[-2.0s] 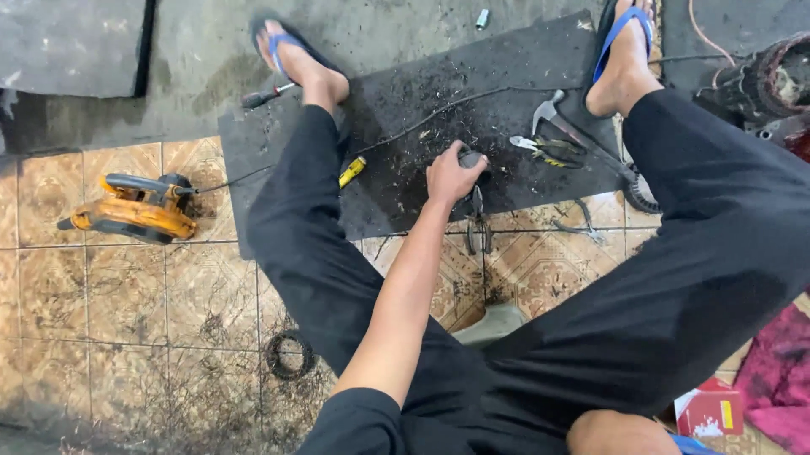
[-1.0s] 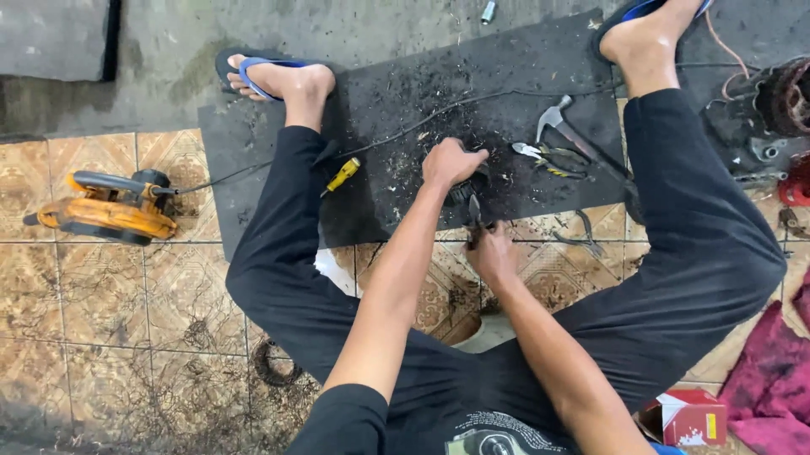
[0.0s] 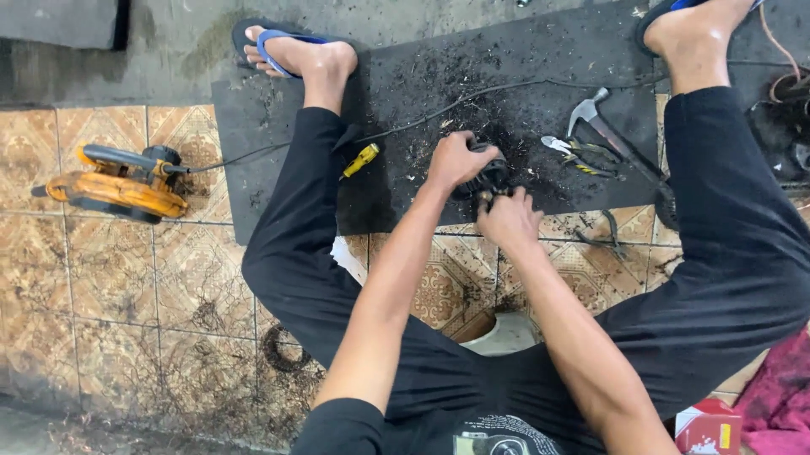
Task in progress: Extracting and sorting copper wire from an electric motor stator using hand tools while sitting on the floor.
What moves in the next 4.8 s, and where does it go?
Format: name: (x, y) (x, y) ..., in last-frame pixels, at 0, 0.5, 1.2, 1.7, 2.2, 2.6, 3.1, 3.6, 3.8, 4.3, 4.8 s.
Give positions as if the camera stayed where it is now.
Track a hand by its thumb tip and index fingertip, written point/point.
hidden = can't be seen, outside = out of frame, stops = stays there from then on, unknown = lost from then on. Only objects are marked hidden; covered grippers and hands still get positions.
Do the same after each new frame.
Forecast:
dark round motor stator: (483, 173) (486, 164) (484, 160) (506, 166) (499, 171) (510, 157) (499, 162) (498, 160) (504, 160) (502, 164) (498, 167)
dark-handled combination pliers: (495, 197) (478, 197) (486, 206) (506, 212) (513, 209) stops
left hand: (496, 149)/(474, 157) (497, 143)/(480, 153) (491, 140)/(475, 151) (515, 138)/(499, 149) (505, 143)/(486, 155) (513, 134)/(489, 140) (508, 137)/(483, 143) (502, 135)/(484, 147) stops
right hand: (480, 208)/(497, 212) (484, 202)/(490, 205) (488, 198)/(479, 220) (511, 197)/(500, 216) (535, 199)/(529, 204) (759, 198)/(717, 151) outside outside outside outside outside

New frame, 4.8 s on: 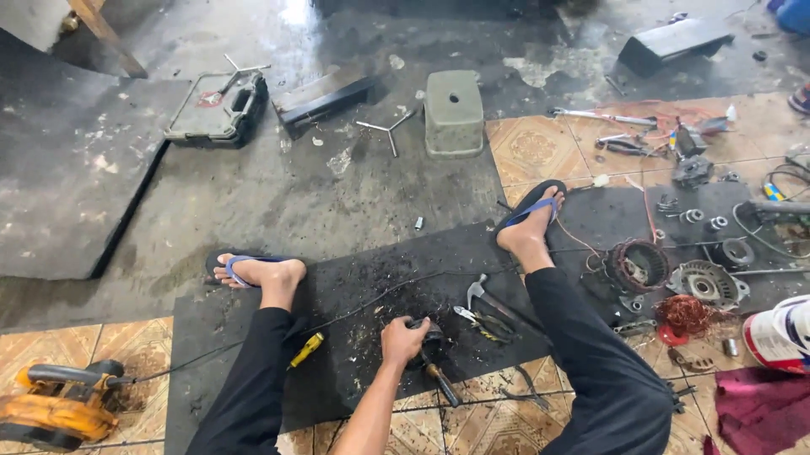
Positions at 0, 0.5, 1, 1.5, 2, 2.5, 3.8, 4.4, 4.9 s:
right hand: (514, 181)/(565, 196) (512, 187)/(551, 198) (529, 187)/(559, 203) (536, 199)/(550, 217) (527, 190)/(557, 196) (496, 213)/(547, 191) (539, 196)/(552, 203) (517, 195)/(546, 202) (434, 365)/(439, 395)

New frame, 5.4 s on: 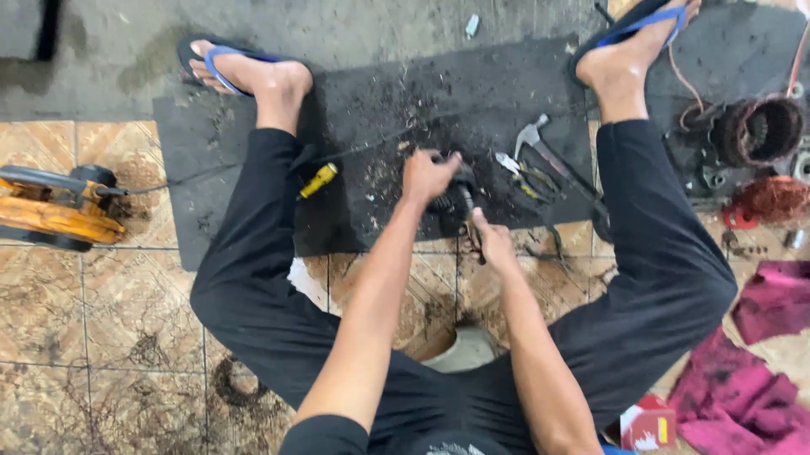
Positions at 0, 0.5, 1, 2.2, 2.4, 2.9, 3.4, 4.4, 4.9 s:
dark-handled combination pliers: (473, 221) (473, 223) (456, 224) (451, 223) (458, 227) (459, 215) (460, 208) (460, 225) (470, 236)
left hand: (456, 154)/(444, 163) (456, 159)/(443, 167) (456, 158)/(443, 169) (465, 164)/(451, 176) (466, 167)/(452, 179) (458, 158)/(447, 174) (449, 152)/(440, 174) (455, 153)/(433, 146) (456, 154)/(436, 149)
right hand: (471, 210)/(474, 249) (465, 233)/(477, 255) (454, 232)/(462, 252) (447, 229)/(459, 240) (452, 212)/(450, 235) (471, 200)/(469, 216) (463, 210)/(463, 244) (459, 217)/(454, 234) (478, 221)/(478, 244)

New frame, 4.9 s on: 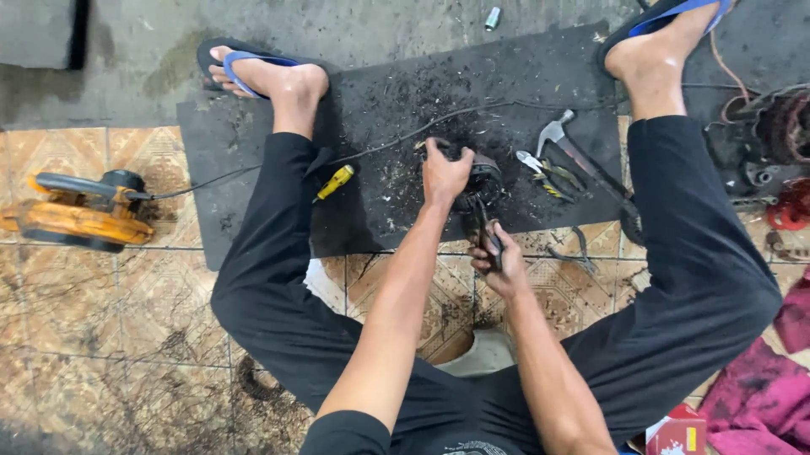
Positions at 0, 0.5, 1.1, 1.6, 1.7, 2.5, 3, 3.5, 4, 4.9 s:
dark round motor stator: (477, 179) (481, 182) (485, 181) (485, 178) (471, 172) (474, 177) (475, 179) (472, 181) (454, 181) (465, 193)
dark-handled combination pliers: (486, 233) (488, 222) (486, 213) (489, 228) (486, 220) (496, 210) (475, 203) (481, 221) (461, 208) (473, 215)
left hand: (468, 150)/(448, 145) (478, 156)/(458, 147) (481, 155)/(458, 142) (483, 152)/(464, 139) (457, 142)/(442, 137) (458, 148)/(437, 132) (461, 151)/(443, 134) (457, 150)/(445, 135) (421, 160)/(436, 145) (476, 159)/(466, 174)
right hand: (491, 219)/(492, 243) (485, 204)/(484, 223) (481, 219)/(495, 240) (494, 214)/(479, 227) (497, 210)/(486, 229) (488, 182)/(485, 220) (470, 201)/(472, 229) (482, 207)/(476, 224) (458, 213)/(459, 235) (466, 216)/(465, 237)

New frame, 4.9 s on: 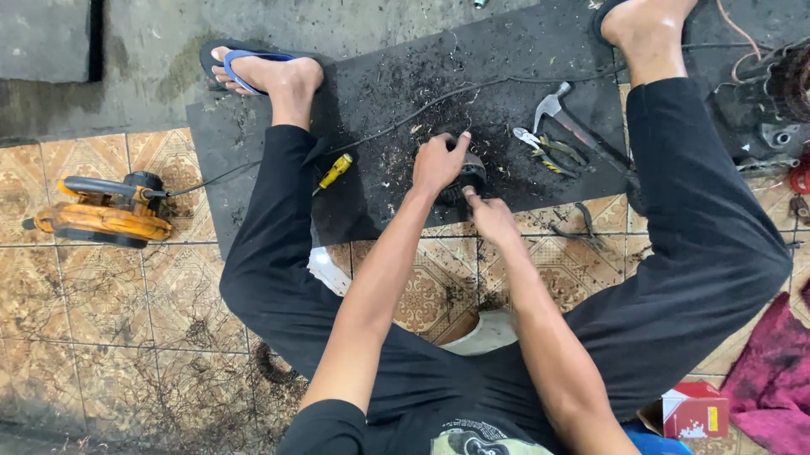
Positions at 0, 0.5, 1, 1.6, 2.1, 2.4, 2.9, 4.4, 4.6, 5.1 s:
dark-handled combination pliers: (471, 197) (462, 211) (471, 220) (462, 209) (469, 210) (469, 214) (467, 214) (476, 200) (475, 218) (463, 216)
left hand: (470, 141)/(462, 157) (478, 148)/(471, 161) (490, 162)/(481, 168) (469, 149)/(466, 160) (473, 149)/(471, 159) (472, 149)/(469, 159) (472, 149)/(470, 159) (459, 151)/(461, 166) (458, 148)/(461, 163) (467, 154)/(465, 162)
right hand: (462, 198)/(465, 221) (460, 212)/(476, 214) (471, 202)/(466, 220) (454, 213)/(459, 235) (465, 208)/(477, 231) (463, 210)/(476, 225) (460, 216)/(480, 208) (469, 188)/(470, 208) (466, 216)/(479, 225) (453, 217)/(460, 235)

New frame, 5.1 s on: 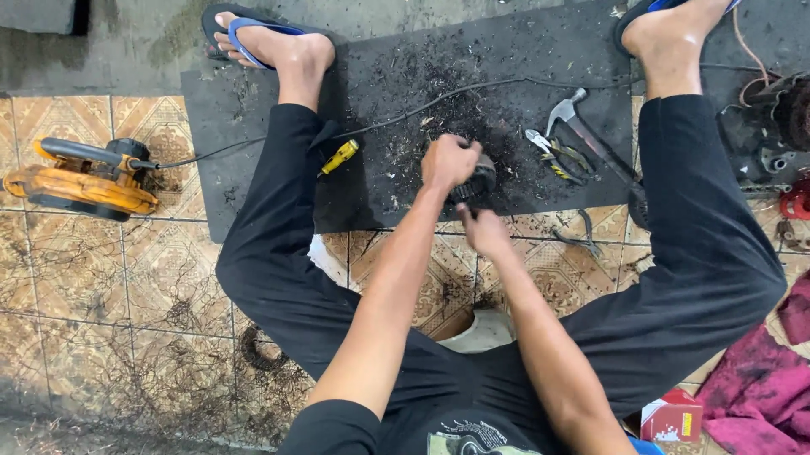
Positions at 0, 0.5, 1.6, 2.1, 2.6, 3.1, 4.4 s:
dark round motor stator: (472, 179) (469, 175) (456, 180) (471, 172) (478, 169) (465, 161) (463, 167)
dark-handled combination pliers: (466, 212) (466, 209) (462, 209) (470, 202) (475, 193) (484, 202) (471, 204)
left hand: (479, 150)/(475, 158) (470, 144)/(465, 162) (478, 159)/(466, 154) (487, 136)/(466, 164) (475, 137)/(471, 159) (460, 129)/(451, 137) (449, 135)/(451, 152)
right hand: (457, 213)/(461, 231) (474, 183)/(467, 205) (448, 187)/(454, 208) (460, 207)/(474, 219) (463, 201)/(480, 208) (488, 194)/(482, 214) (464, 217)/(475, 221)

